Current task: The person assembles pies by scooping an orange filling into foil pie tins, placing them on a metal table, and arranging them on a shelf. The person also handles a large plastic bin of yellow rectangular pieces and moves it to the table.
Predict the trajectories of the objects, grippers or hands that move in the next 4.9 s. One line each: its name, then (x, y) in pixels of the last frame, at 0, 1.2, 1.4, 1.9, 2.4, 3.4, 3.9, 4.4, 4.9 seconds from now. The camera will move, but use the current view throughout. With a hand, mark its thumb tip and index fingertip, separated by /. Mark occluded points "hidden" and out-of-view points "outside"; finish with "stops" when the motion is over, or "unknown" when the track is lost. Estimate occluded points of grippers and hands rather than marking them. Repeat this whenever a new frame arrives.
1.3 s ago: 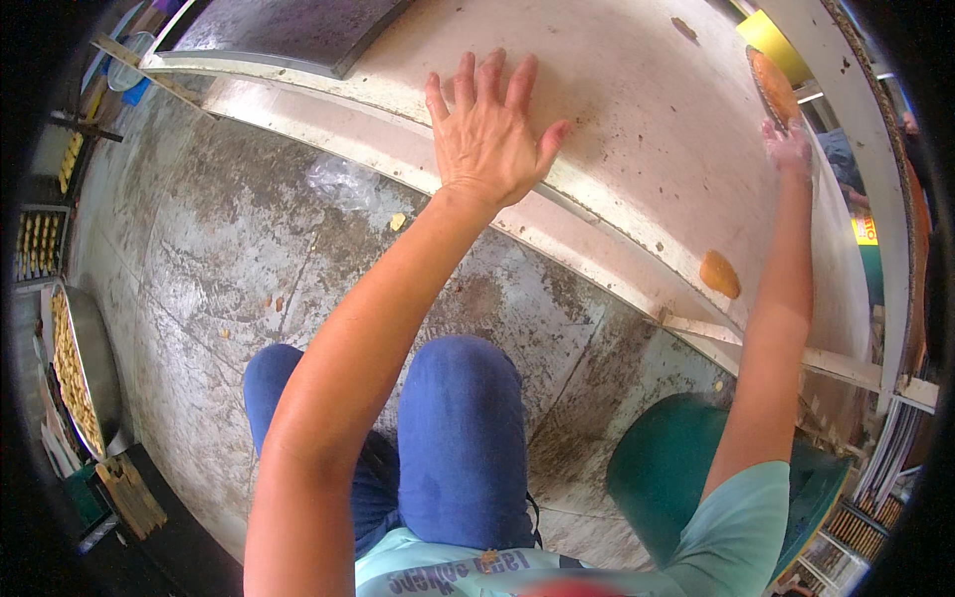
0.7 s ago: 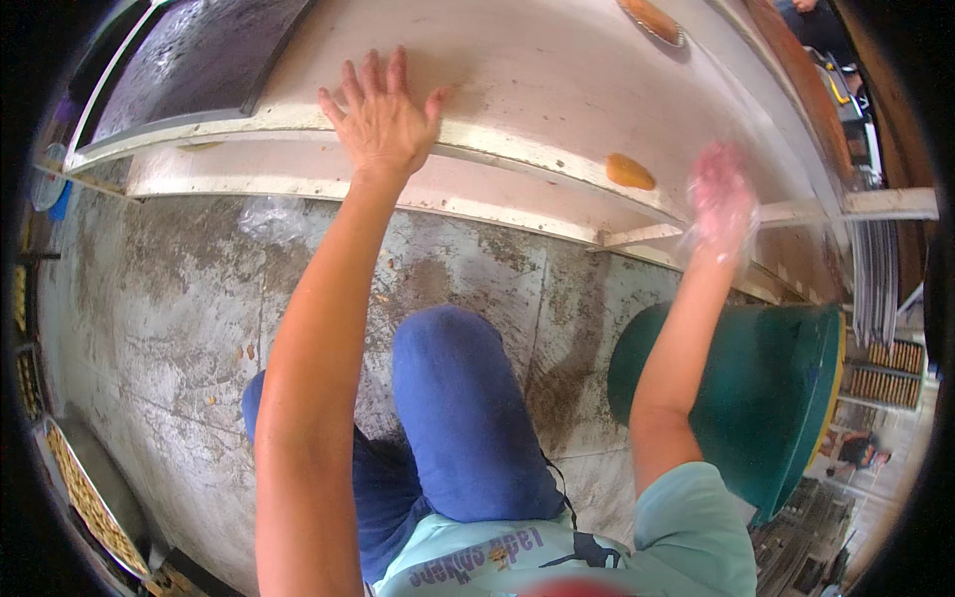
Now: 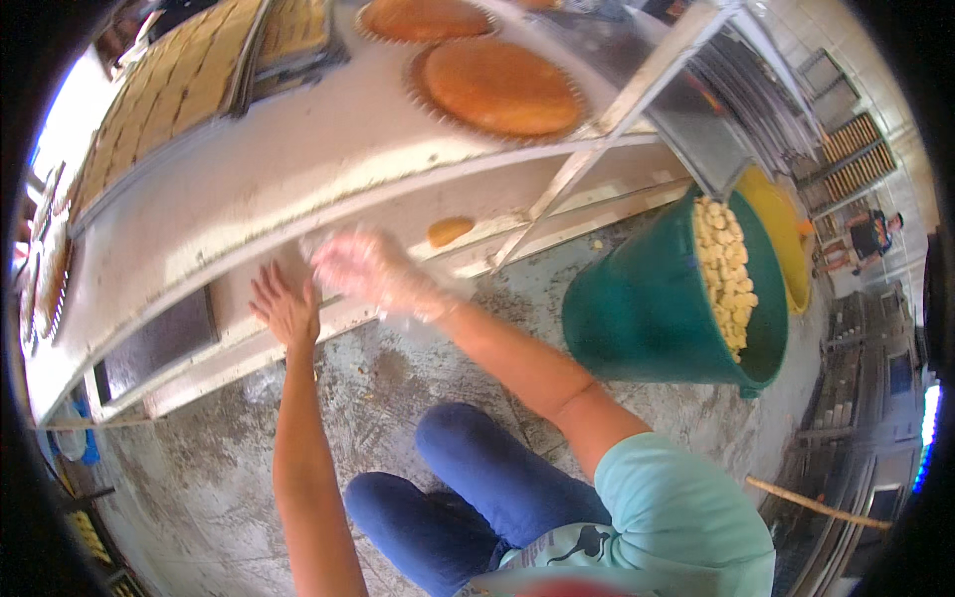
left hand: (306, 280)/(271, 263) (823, 457)/(815, 437) (867, 419)/(857, 403) (844, 329)/(832, 327) (862, 288)/(855, 287) (845, 246)/(840, 246) (836, 232)/(831, 232) (837, 236)/(832, 237) (825, 208)/(820, 208)
right hand: (325, 270)/(321, 262) (826, 508)/(825, 492) (850, 477)/(849, 464) (878, 375)/(876, 361) (876, 351)/(872, 345) (873, 230)/(872, 218) (853, 255)/(849, 253) (845, 221)/(842, 219) (822, 202)/(818, 202)

